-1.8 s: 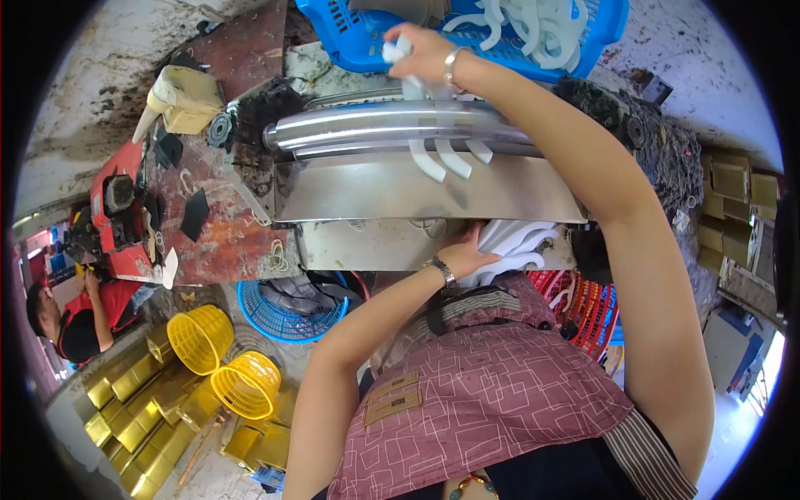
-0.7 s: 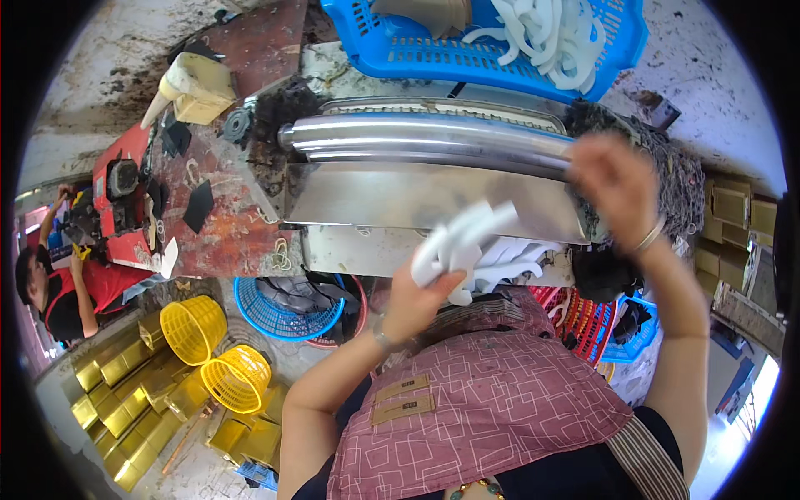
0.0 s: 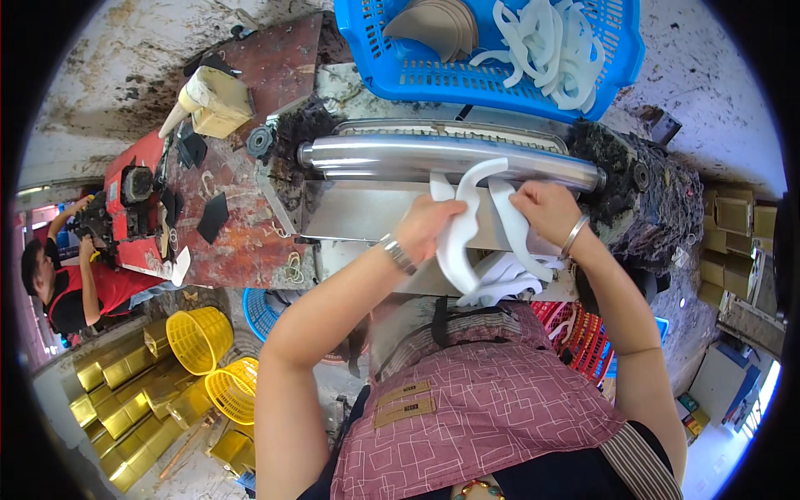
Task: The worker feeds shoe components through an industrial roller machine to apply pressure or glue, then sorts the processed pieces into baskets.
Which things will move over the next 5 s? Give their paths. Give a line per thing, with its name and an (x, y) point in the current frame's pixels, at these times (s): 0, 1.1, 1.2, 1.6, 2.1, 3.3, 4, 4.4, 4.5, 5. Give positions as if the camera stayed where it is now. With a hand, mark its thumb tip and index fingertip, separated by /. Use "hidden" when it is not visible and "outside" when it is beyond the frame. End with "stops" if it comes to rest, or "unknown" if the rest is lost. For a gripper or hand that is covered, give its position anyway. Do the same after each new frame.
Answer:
bunch of white curved foam strips: (475, 227) (460, 151) (496, 191) (456, 313) (394, 287) (456, 207) (489, 81) (557, 53) (559, 55) hidden
bunch of white curved foam strips: hidden hidden hidden hidden hidden hidden hidden (497, 268) (485, 268) (447, 255)
left hand: (463, 208)/(469, 213) (440, 138)/(486, 162) (463, 176)/(493, 189) (469, 291)/(479, 287) (376, 297)/(390, 303) (420, 208)/(430, 222) (493, 278)/(488, 250) (475, 274)/(476, 255) (452, 274)/(456, 259) (445, 293)/(448, 275)
right hand: (513, 200)/(519, 212) (457, 180)/(448, 156) (466, 232)/(457, 214) (459, 349)/(443, 342) (463, 239)/(471, 228) (477, 129)/(497, 110) (485, 12)/(488, 10) (554, 1)/outside outside (456, 292)/(451, 251)

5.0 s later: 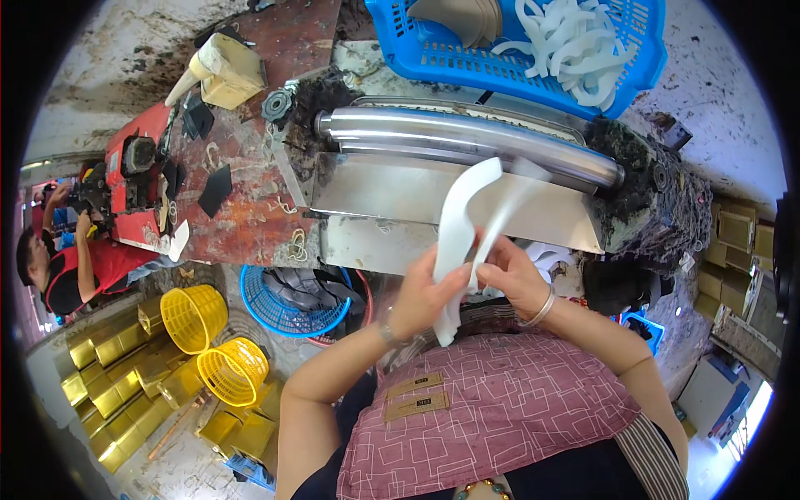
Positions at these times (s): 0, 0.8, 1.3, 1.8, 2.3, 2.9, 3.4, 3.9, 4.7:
bunch of white curved foam strips: (465, 237) (476, 233) (492, 217) (478, 147) (499, 162) (501, 212) (490, 159) (532, 75) hidden
left hand: (461, 277)/(463, 259) (475, 252)/(476, 241) (483, 200)/(487, 204) (493, 209)/(512, 230) (482, 148)/(517, 167) (478, 191)/(497, 195) (478, 250)/(488, 259) (526, 276)/(516, 251) (497, 272)/(507, 255)
right hand: (474, 276)/(468, 234) (506, 249)/(502, 225) (524, 180)/(509, 200) (448, 98)/(463, 102) (491, 201)/(490, 190) (513, 254)/(531, 229) (466, 94)/(482, 89) (525, 16)/(534, 4) (527, 300)/(521, 290)

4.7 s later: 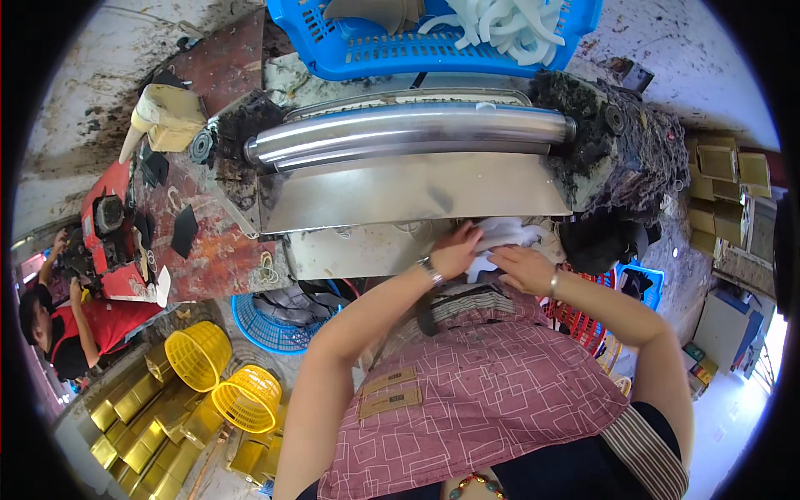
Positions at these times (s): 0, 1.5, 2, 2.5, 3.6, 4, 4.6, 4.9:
bunch of white curved foam strips: (491, 237) (389, 238) (450, 200) (422, 153) (437, 188) (429, 181) (435, 7) (435, 84)
left hand: (468, 253)/(475, 235) (402, 252)/(402, 236) (422, 176)/(438, 180) (393, 183)/(423, 223) (433, 186)/(449, 187) (451, 239)/(457, 250) (440, 181)/(450, 187) (450, 209)/(455, 233)
right hand: (504, 277)/(495, 267) (469, 255)/(467, 228) (458, 171)/(460, 182) (364, 94)/(382, 86) (446, 257)/(435, 220) (443, 188)/(441, 140) outside (406, 89)/(401, 64)

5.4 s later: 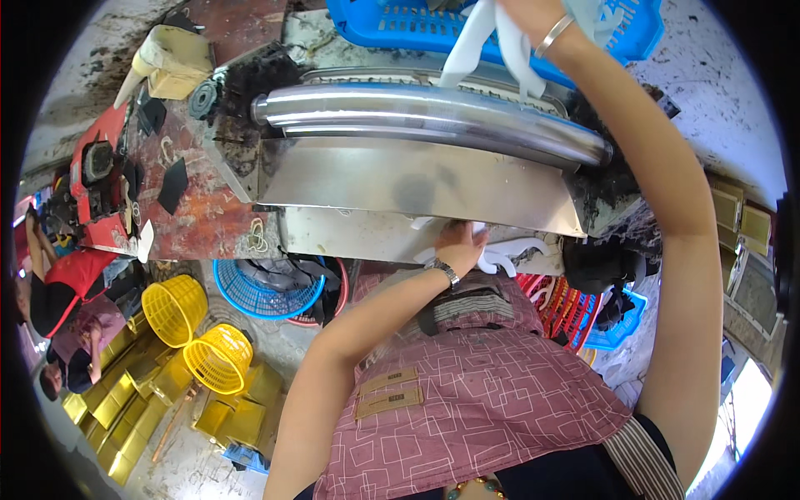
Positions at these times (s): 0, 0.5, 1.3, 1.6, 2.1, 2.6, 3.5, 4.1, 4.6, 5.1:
bunch of white curved foam strips: hidden (473, 251) (410, 246) (401, 238) (407, 236) (444, 232) (458, 170) (461, 130) (449, 209) (445, 145)
single white curved foam strip: hidden hidden (478, 274) (471, 267) (481, 258) (505, 243) (496, 188) (511, 122) (479, 195) (481, 149)
left hand: (485, 236)/(466, 219) (459, 255)/(463, 240) (422, 247)/(423, 240) (412, 239)/(416, 230) (420, 252)/(424, 237) (459, 259)/(466, 237) (444, 176)/(447, 171) (431, 88)/(477, 119) (430, 228)/(445, 227) (411, 179)/(429, 180)
right hand: outside (596, 6)/outside (495, 272)/(494, 256) (488, 271)/(484, 265) (484, 271)/(487, 267) (510, 249)/(499, 255) (494, 96)/(517, 78) (438, 167)/(436, 156) (426, 289)/(429, 286) (469, 80)/(498, 59)

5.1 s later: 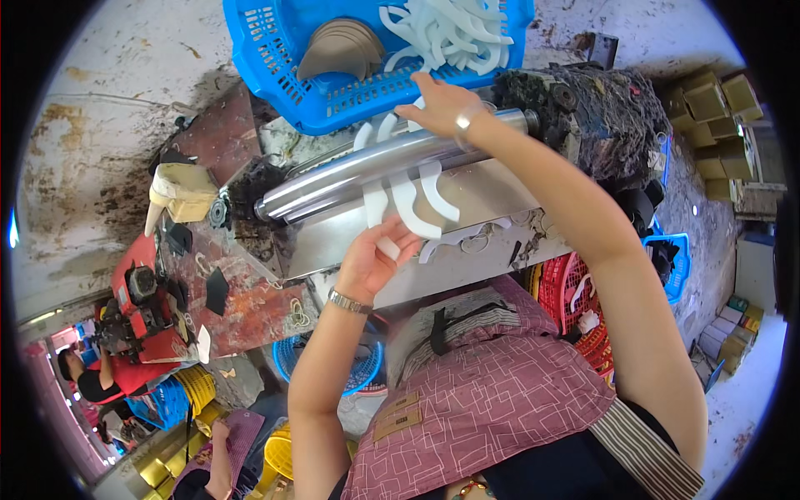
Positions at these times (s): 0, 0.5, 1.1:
bunch of white curved foam strips: (402, 185) (336, 116) hidden
left hand: (389, 222)/(405, 218) (460, 261)/(462, 241) (463, 257)/(459, 244)
right hand: (392, 129)/(412, 99) (319, 116)/(308, 83) outside

